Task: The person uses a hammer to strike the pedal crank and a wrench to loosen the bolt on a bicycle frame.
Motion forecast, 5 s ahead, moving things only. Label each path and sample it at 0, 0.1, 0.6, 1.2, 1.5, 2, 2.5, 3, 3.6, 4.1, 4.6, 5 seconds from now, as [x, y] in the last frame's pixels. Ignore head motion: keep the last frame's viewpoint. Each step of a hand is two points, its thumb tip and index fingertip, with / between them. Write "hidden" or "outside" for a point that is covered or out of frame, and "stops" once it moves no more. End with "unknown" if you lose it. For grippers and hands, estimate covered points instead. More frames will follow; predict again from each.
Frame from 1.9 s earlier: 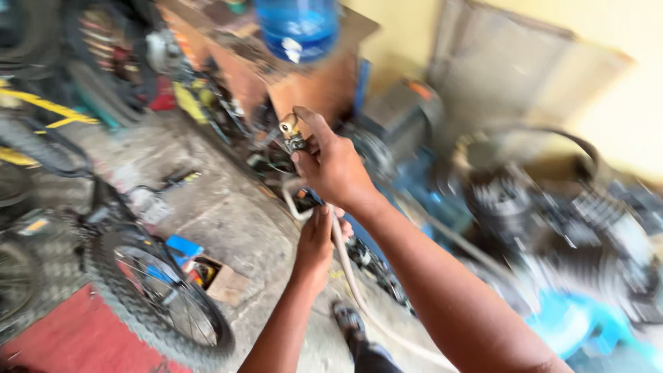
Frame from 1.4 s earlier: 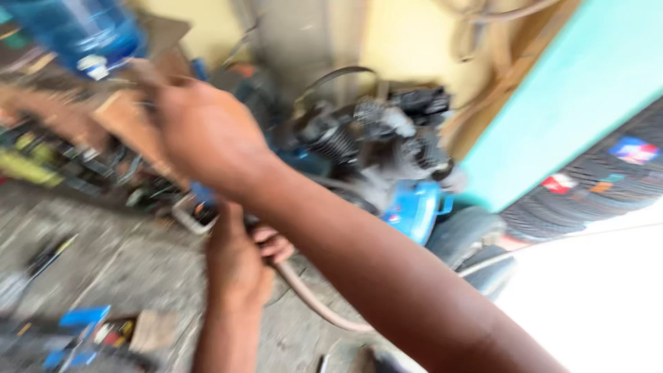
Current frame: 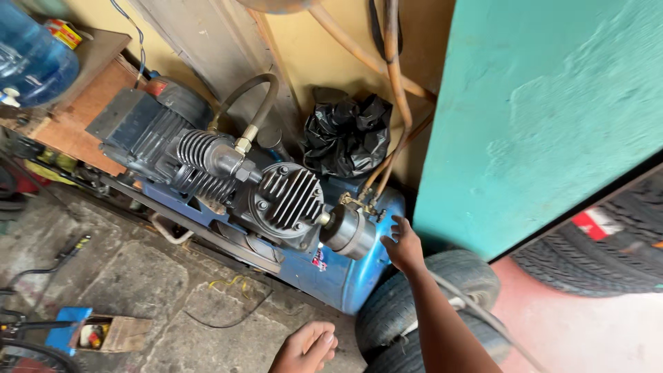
black bicycle: [15, 329] [15, 329] [15, 329] [15, 329] [15, 329] [15, 329] [15, 329] [15, 329] [15, 329] [15, 329] outside outside
left hand: [328, 338]/[332, 333] [331, 328]/[332, 316] [379, 242]/[375, 230] [380, 225]/[375, 210] [368, 230]/[362, 214] [287, 231]/[282, 217] [74, 354]/[82, 331] outside outside outside outside outside
right hand: [383, 238]/[395, 218] [379, 231]/[390, 209] [395, 213]/[395, 228] [381, 213]/[386, 206] [378, 216]/[387, 207] [355, 173]/[363, 156] [89, 286]/[81, 262] outside outside outside/[3, 274] outside outside

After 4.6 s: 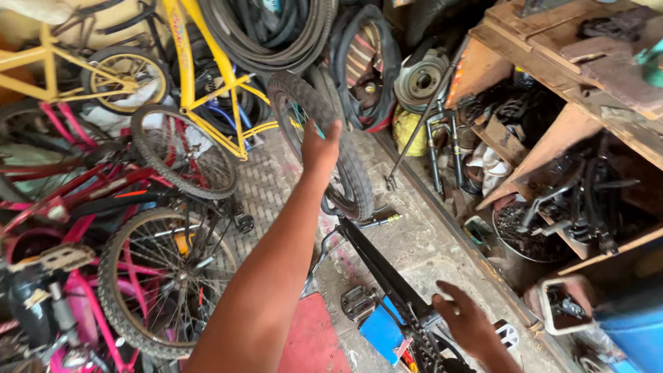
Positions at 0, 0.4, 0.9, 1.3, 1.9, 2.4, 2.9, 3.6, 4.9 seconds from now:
black bicycle: [388, 278] [364, 274] [364, 274] [364, 274] [439, 244] [503, 275] [504, 282] [467, 282] [367, 313]
left hand: [339, 121]/[312, 118] [360, 211]/[350, 201] [347, 219]/[340, 224] [353, 150]/[351, 154] [416, 95]/[372, 100] [432, 152]/[398, 133] [413, 173]/[387, 155] [438, 245]/[429, 247] [369, 294]/[362, 294]
right hand: [439, 300]/[443, 286] [451, 308]/[461, 295] [437, 305]/[446, 292] [435, 259]/[446, 253] outside outside outside/[587, 372] [505, 311]/[516, 308] outside

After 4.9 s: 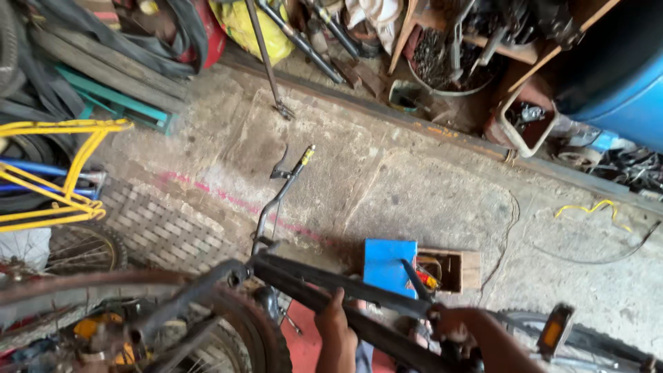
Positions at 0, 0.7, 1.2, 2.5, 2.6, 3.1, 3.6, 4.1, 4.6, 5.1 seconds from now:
black bicycle: [352, 306] [342, 238] [373, 190] [451, 197] [455, 201] [453, 219] [424, 200] [415, 204] [427, 215] [431, 202]
wooden toolbox with blue lid: [416, 269] [416, 269] [416, 269] [416, 269] [441, 271] [491, 289] [567, 352] hidden hidden hidden
left hand: [339, 290]/[334, 290] [315, 263]/[317, 267] [349, 205]/[347, 204] [410, 189]/[402, 175] [412, 191]/[406, 178] [412, 206]/[400, 191] [396, 197]/[396, 191] [250, 244]/[243, 236] [287, 223]/[251, 211] [272, 208]/[237, 181]
right hand: [434, 351]/[428, 331] [444, 282]/[455, 281] [506, 227]/[491, 218] [447, 240]/[460, 233] [434, 257]/[453, 243] [490, 274]/[513, 251] outside [468, 224]/[513, 183] [485, 199]/[531, 158] [478, 195]/[517, 152]

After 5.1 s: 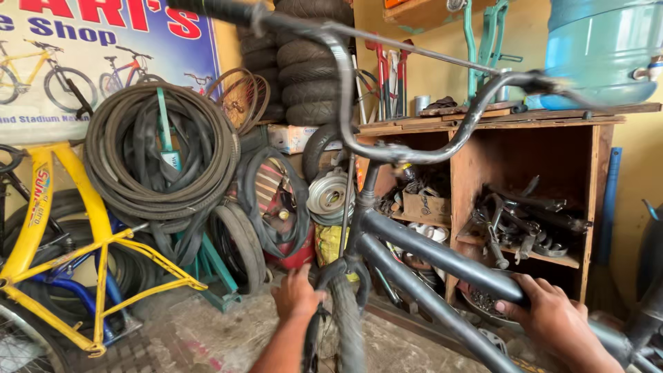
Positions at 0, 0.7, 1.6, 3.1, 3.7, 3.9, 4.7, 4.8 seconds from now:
black bicycle: [456, 290] [496, 273] [565, 321] [581, 318] [568, 307] [564, 307] [563, 316] [560, 317]
left hand: [327, 304]/[314, 273] [445, 44]/[419, 65] [429, 160]/[410, 171] [400, 287]/[401, 290] [400, 287]/[409, 294] [399, 287]/[411, 304] [568, 307]/[537, 262] [561, 306]/[526, 264]
right hand: [497, 304]/[514, 276] [556, 293]/[573, 267] [606, 342]/[626, 324] [642, 341]/outside [634, 332]/[661, 300] [632, 333]/[659, 302] [655, 368]/outside outside

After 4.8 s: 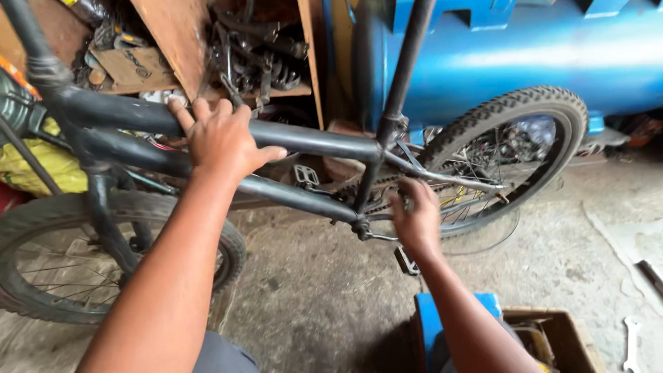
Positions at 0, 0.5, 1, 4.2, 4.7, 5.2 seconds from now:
black bicycle: [285, 166] [269, 171] [270, 173] [332, 169] [269, 161] [242, 160]
steel claw hammer: [652, 278] hidden hidden [610, 275] [519, 222] [421, 195]
left hand: [282, 155]/[243, 120] [289, 153]/[254, 119] [287, 152]/[252, 119] [354, 149]/[324, 118] [358, 152]/[330, 99] [345, 159]/[324, 109]
right hand: [392, 195]/[400, 180] [376, 272]/[390, 264] [332, 286]/[346, 274] [620, 308]/[622, 306] [502, 198]/[506, 184] [420, 159]/[416, 161]

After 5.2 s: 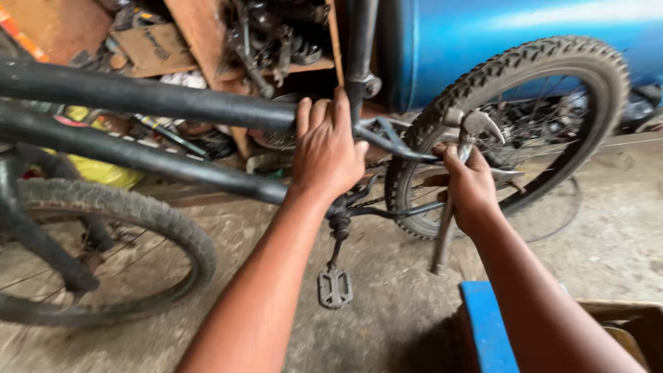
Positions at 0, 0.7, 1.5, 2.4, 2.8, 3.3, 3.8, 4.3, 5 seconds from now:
black bicycle: [249, 150] [243, 153] [266, 157] [270, 153] [266, 155] [249, 150] [234, 153] [243, 158] [234, 149]
steel claw hammer: [456, 186] [432, 212] [388, 274] [404, 293] [383, 295] [407, 323] stops
left hand: [364, 147]/[338, 87] [329, 237]/[325, 209] [324, 221]/[341, 224] [348, 234]/[343, 221] [347, 232]/[342, 218] [342, 279]/[319, 260] [247, 251]/[271, 254] [405, 228]/[408, 242] [278, 156]/[206, 145]
right hand: [454, 144]/[449, 148] [418, 201]/[425, 184] [372, 271]/[372, 271] [404, 254]/[393, 256] [379, 253]/[370, 258] [437, 231]/[452, 226] [429, 163]/[437, 155] [435, 166]/[445, 157] [425, 177]/[444, 154]

